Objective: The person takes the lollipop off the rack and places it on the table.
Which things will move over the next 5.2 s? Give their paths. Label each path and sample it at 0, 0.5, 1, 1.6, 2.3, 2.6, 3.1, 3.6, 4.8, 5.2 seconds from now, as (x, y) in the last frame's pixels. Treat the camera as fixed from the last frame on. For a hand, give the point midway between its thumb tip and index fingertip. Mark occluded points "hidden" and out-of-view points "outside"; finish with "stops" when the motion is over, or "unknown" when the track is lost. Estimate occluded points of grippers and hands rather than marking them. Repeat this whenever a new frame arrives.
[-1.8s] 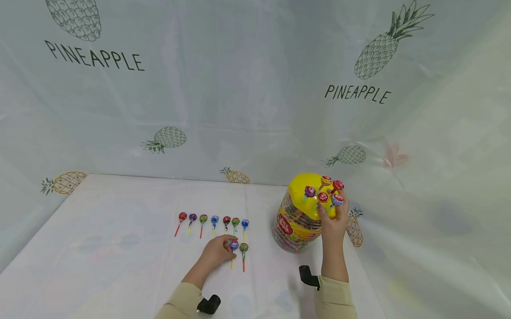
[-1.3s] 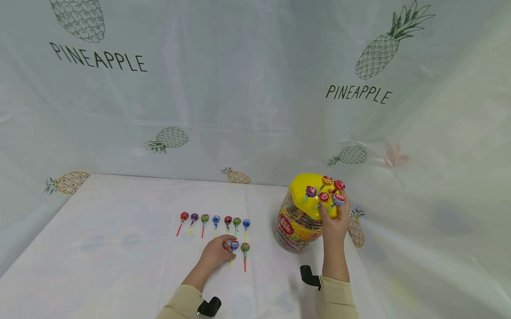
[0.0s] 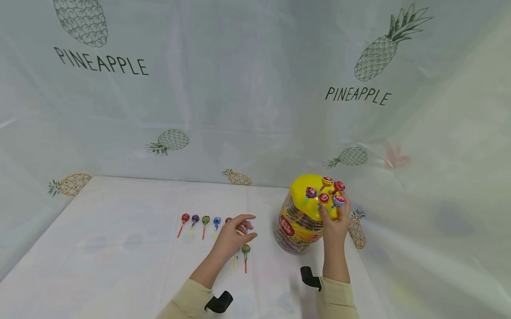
purple lollipop with green stick: (311, 192) (311, 192) (311, 192) (312, 193) (311, 193) (309, 190) (289, 196) (258, 208) (222, 241) (224, 245)
left hand: (258, 229) (289, 212) (310, 197) (317, 195) (316, 195) (314, 192) (292, 199) (260, 211) (225, 247) (228, 251)

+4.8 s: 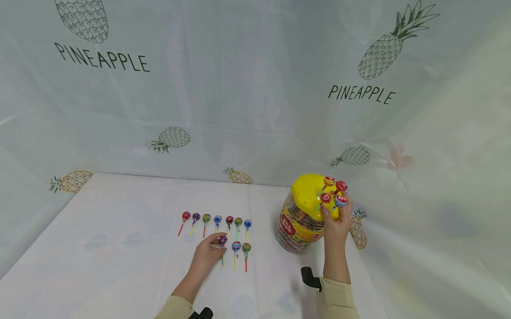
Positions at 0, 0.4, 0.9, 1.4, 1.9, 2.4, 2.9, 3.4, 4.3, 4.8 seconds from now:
left hand: (226, 246) (228, 249) (230, 250) (231, 250) (229, 250) (228, 250) (232, 231) (278, 201) (328, 183) (334, 186)
right hand: (335, 197) (335, 197) (335, 197) (335, 197) (335, 197) (330, 201) (326, 202) (325, 203) (328, 208) (328, 208)

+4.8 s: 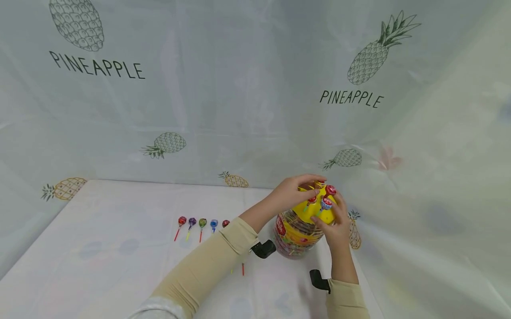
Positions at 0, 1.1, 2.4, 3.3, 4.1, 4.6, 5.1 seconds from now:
orange lollipop with green stick: (319, 184) (287, 181) (210, 227) (209, 244) (210, 246) hidden hidden
left hand: (327, 187) (292, 185) (213, 233) (209, 252) (209, 252) (222, 231) (261, 216)

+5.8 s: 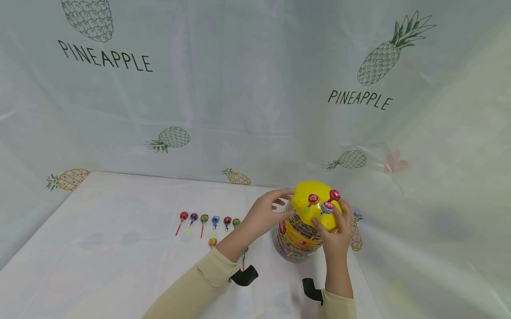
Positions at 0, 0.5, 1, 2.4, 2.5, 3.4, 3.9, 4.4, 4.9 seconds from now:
red lollipop with yellow stick: (335, 195) (335, 195) (334, 198) (335, 189) (331, 184) (245, 199) (219, 215) (201, 231) (198, 236)
left hand: (297, 204) (323, 202) (342, 204) (341, 192) (336, 187) (248, 200) (221, 216) (201, 233) (198, 241)
right hand: (325, 214) (324, 215) (324, 215) (326, 216) (328, 217) (329, 214) (326, 213) (319, 211) (310, 206)

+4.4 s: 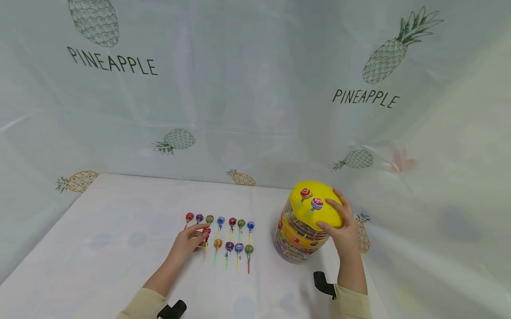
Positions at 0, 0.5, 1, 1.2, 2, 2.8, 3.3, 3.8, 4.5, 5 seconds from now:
red lollipop with yellow stick: (206, 231) (203, 237) (203, 239) stops
left hand: (207, 233) (204, 241) (203, 246) (205, 247) (205, 249) (206, 249) (204, 248) (209, 223) (265, 199) (291, 189)
right hand: (325, 211) (316, 206) stops

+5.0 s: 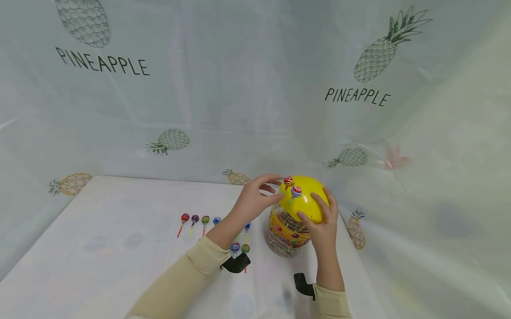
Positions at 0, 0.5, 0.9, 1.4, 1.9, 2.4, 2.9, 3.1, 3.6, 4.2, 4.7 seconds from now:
orange lollipop with red top: (288, 182) (289, 181) (290, 181) (286, 173) (266, 181) (239, 197) (217, 215) (207, 221) (187, 232) (183, 236) (186, 239)
left hand: (285, 188) (294, 183) (295, 183) (291, 175) (270, 181) (243, 198) (218, 215) (208, 222) (188, 233) (184, 240) (186, 245)

